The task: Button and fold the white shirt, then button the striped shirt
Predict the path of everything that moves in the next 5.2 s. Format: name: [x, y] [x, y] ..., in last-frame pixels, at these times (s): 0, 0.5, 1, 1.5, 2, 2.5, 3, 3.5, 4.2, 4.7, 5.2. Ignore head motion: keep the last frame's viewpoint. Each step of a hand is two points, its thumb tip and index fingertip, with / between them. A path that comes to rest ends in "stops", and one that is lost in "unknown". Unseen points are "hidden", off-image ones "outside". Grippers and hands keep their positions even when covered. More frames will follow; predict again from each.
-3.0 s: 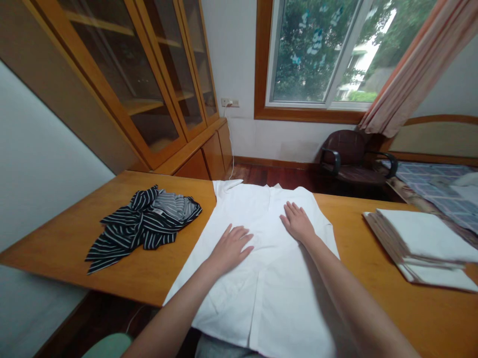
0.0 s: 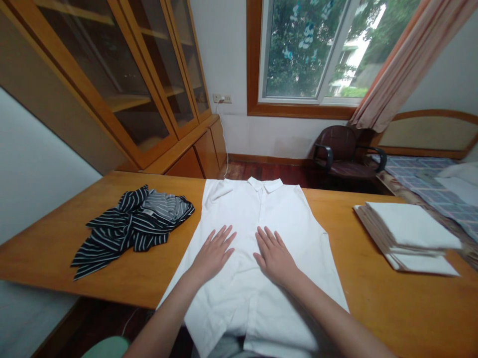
white shirt: [252, 261] [261, 257] [256, 259] [255, 260] [257, 261] [256, 260] [262, 261] [258, 261] [255, 265] [258, 262] [258, 259]
left hand: [233, 250]/[238, 234] [230, 244]/[236, 230] [229, 243]/[235, 230] [229, 244]/[234, 229] [230, 246]/[234, 230] [232, 247]/[234, 232] [263, 271]/[269, 250] [235, 291]/[245, 268] [237, 252]/[241, 235] [237, 251]/[239, 234] [235, 249]/[238, 235]
right hand: [256, 255]/[254, 235] [232, 298]/[228, 265] [229, 335]/[216, 301] [272, 238]/[271, 223] [295, 225]/[297, 213] [298, 226]/[298, 215] [295, 228]/[296, 215] [295, 228]/[296, 216] [252, 255]/[248, 235] [295, 228]/[295, 215] [280, 228]/[277, 217]

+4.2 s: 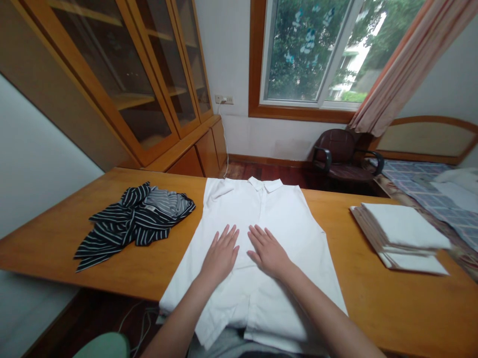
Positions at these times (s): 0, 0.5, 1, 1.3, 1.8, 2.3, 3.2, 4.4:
left hand: [237, 248]/[241, 231] [236, 247]/[239, 231] [234, 245]/[238, 232] [214, 206]/[218, 204] [209, 196]/[208, 195] [204, 202]/[207, 203] [198, 216]/[195, 214] [236, 229]/[236, 230]
right hand: [251, 251]/[247, 232] [293, 226]/[293, 214] [279, 226]/[276, 216] [278, 226]/[275, 217] [279, 226]/[275, 217] [281, 232]/[277, 221] [286, 247]/[282, 240] [279, 234]/[278, 234]

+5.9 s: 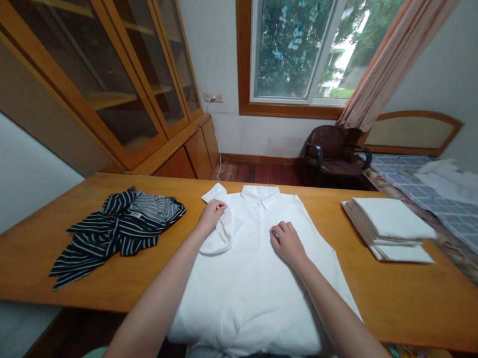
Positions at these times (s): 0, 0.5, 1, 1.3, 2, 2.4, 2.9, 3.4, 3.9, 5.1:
left hand: [225, 207]/[227, 209] [264, 208]/[265, 210] [263, 212]/[267, 213] [267, 214]/[269, 214] [259, 233]/[266, 229] [256, 240]/[262, 230] [256, 241]/[262, 230] unknown
right hand: [273, 234]/[272, 234] [274, 234]/[273, 238] [278, 230]/[280, 240] [278, 230]/[280, 240] [274, 227]/[273, 233] [283, 215]/[283, 205] [278, 216]/[273, 213] [276, 217]/[274, 219] [305, 204]/[306, 208] [304, 208]/[301, 200]

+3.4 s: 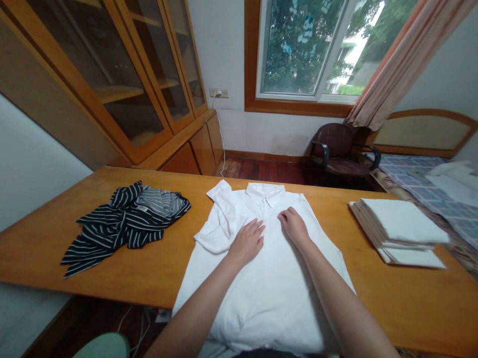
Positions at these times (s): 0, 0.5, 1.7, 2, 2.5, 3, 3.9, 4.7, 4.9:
white shirt: [263, 265] [262, 265] [262, 265] [262, 266] [262, 264] [261, 263] [254, 257] [257, 259] [257, 259]
right hand: [281, 215]/[279, 217] [311, 204]/[312, 207] [310, 207]/[308, 199] [304, 208]/[299, 202] [274, 237]/[267, 234] [268, 246]/[262, 235] [284, 207]/[280, 207] [290, 259]/[295, 263] [290, 260]/[297, 263]

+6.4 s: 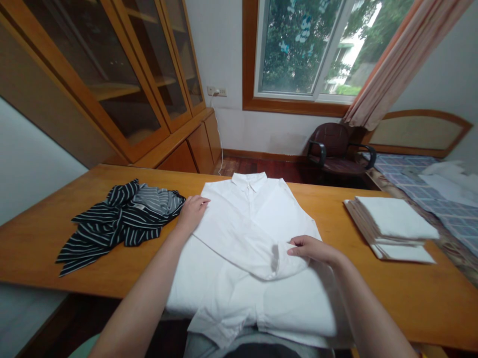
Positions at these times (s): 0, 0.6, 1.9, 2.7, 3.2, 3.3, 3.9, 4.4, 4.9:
left hand: [207, 204]/[210, 203] [203, 220]/[204, 223] [200, 206]/[206, 199] [225, 220]/[226, 207] [225, 213]/[226, 203] [223, 210]/[226, 202] [228, 222]/[230, 213] [228, 217]/[232, 206] [225, 221]/[227, 211]
right hand: [288, 253]/[296, 256] [288, 253]/[297, 256] [291, 252]/[298, 253] [289, 230]/[286, 231] [281, 229]/[278, 219] [281, 226]/[277, 216] [280, 213]/[279, 203] [292, 208]/[288, 209] [284, 239]/[293, 244]

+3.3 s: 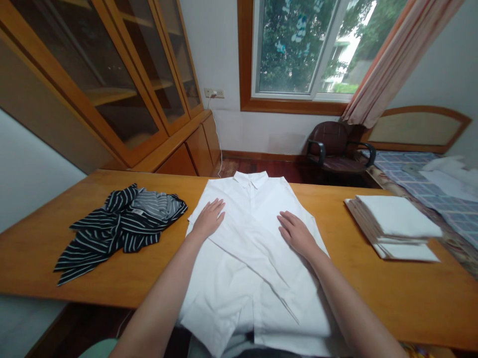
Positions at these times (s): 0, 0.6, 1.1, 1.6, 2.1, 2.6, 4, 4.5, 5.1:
left hand: [223, 213]/[226, 204] [228, 224]/[230, 215] [228, 219]/[232, 208] [224, 224]/[227, 214] [217, 226]/[218, 214] [215, 224]/[215, 212] [239, 217]/[241, 207] [260, 235]/[265, 220] [263, 254]/[262, 256]
right hand: [281, 228]/[277, 217] [281, 214]/[279, 204] [292, 209]/[288, 210] [285, 241]/[295, 245] [294, 252]/[307, 257] [310, 237]/[316, 243] [298, 243]/[301, 245] [291, 247]/[290, 244] [286, 242]/[282, 237]

